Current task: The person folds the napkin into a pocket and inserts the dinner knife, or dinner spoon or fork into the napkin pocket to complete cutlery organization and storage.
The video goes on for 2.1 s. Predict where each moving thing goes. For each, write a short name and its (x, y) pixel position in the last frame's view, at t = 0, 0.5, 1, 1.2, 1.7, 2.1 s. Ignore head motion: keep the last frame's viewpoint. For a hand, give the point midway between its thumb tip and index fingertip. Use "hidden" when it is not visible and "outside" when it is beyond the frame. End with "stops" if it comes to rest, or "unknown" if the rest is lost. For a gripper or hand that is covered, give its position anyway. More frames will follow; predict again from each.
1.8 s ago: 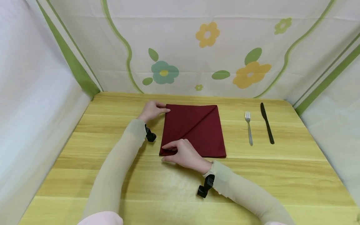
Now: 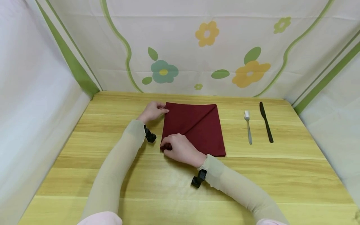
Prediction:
dark red cloth napkin: (192, 129) (193, 129) (189, 129) (185, 130) (178, 128) (167, 125)
left hand: (167, 109) (167, 110) (163, 109) (160, 107) (154, 101) (145, 94)
right hand: (162, 150) (166, 151) (165, 150) (162, 150) (159, 148) (153, 145)

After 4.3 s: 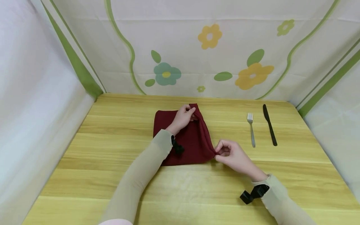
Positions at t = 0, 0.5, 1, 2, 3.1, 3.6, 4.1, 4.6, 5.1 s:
dark red cloth napkin: (184, 136) (189, 136) (194, 137) (193, 136) (197, 135) stops
left hand: (193, 110) (202, 113) (209, 113) (165, 102) (173, 108) (174, 107) (167, 111) (163, 132) (165, 147)
right hand: (216, 157) (219, 157) (229, 157) (222, 119) (220, 112) (221, 109) (225, 113) (227, 134) (228, 149)

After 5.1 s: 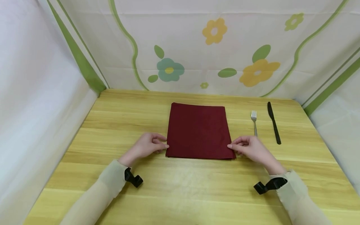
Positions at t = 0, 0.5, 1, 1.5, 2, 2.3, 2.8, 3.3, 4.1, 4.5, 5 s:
left hand: (167, 144) (170, 150) (169, 150) (169, 148) (169, 146) (170, 126) (175, 101) (177, 105) (169, 114) (164, 129) (166, 144)
right hand: (231, 147) (234, 150) (232, 153) (232, 157) (232, 159) (231, 155) (231, 157) (231, 158) (240, 138) (237, 121) (227, 106)

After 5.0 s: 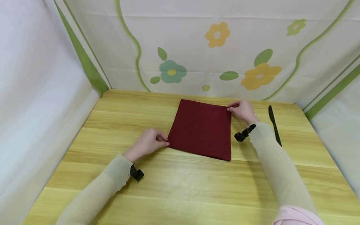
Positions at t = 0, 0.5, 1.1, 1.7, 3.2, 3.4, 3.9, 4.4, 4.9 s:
left hand: (167, 145) (168, 147) (175, 143) (170, 147) (173, 133) (173, 132) (172, 142) (172, 138) (167, 134)
right hand: (229, 108) (225, 104) (229, 105) (226, 145) (219, 150) (222, 147) (225, 140) (227, 141) (230, 144)

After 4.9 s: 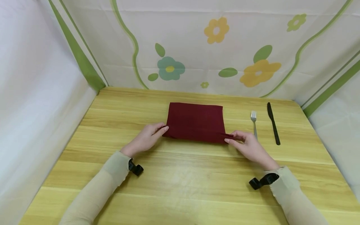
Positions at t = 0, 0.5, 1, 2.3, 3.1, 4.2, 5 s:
left hand: (165, 133) (169, 125) (169, 122) (168, 124) (169, 121) (172, 139) (174, 120)
right hand: (228, 142) (228, 135) (224, 130) (223, 127) (223, 128) (221, 132) (224, 122)

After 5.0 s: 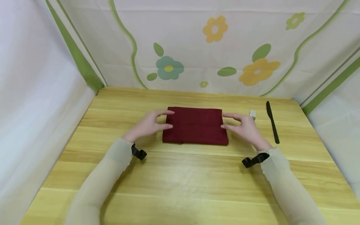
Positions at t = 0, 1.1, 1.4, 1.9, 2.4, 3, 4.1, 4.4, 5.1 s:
dark red cloth napkin: (195, 126) (195, 126) (196, 127) (197, 128) (195, 122) (196, 132) (197, 134) stops
left hand: (173, 120) (176, 111) (176, 112) (176, 116) (173, 107) (177, 125) (170, 137) (171, 138) (174, 138)
right hand: (223, 121) (215, 113) (215, 113) (214, 115) (220, 110) (220, 128) (225, 138) stops

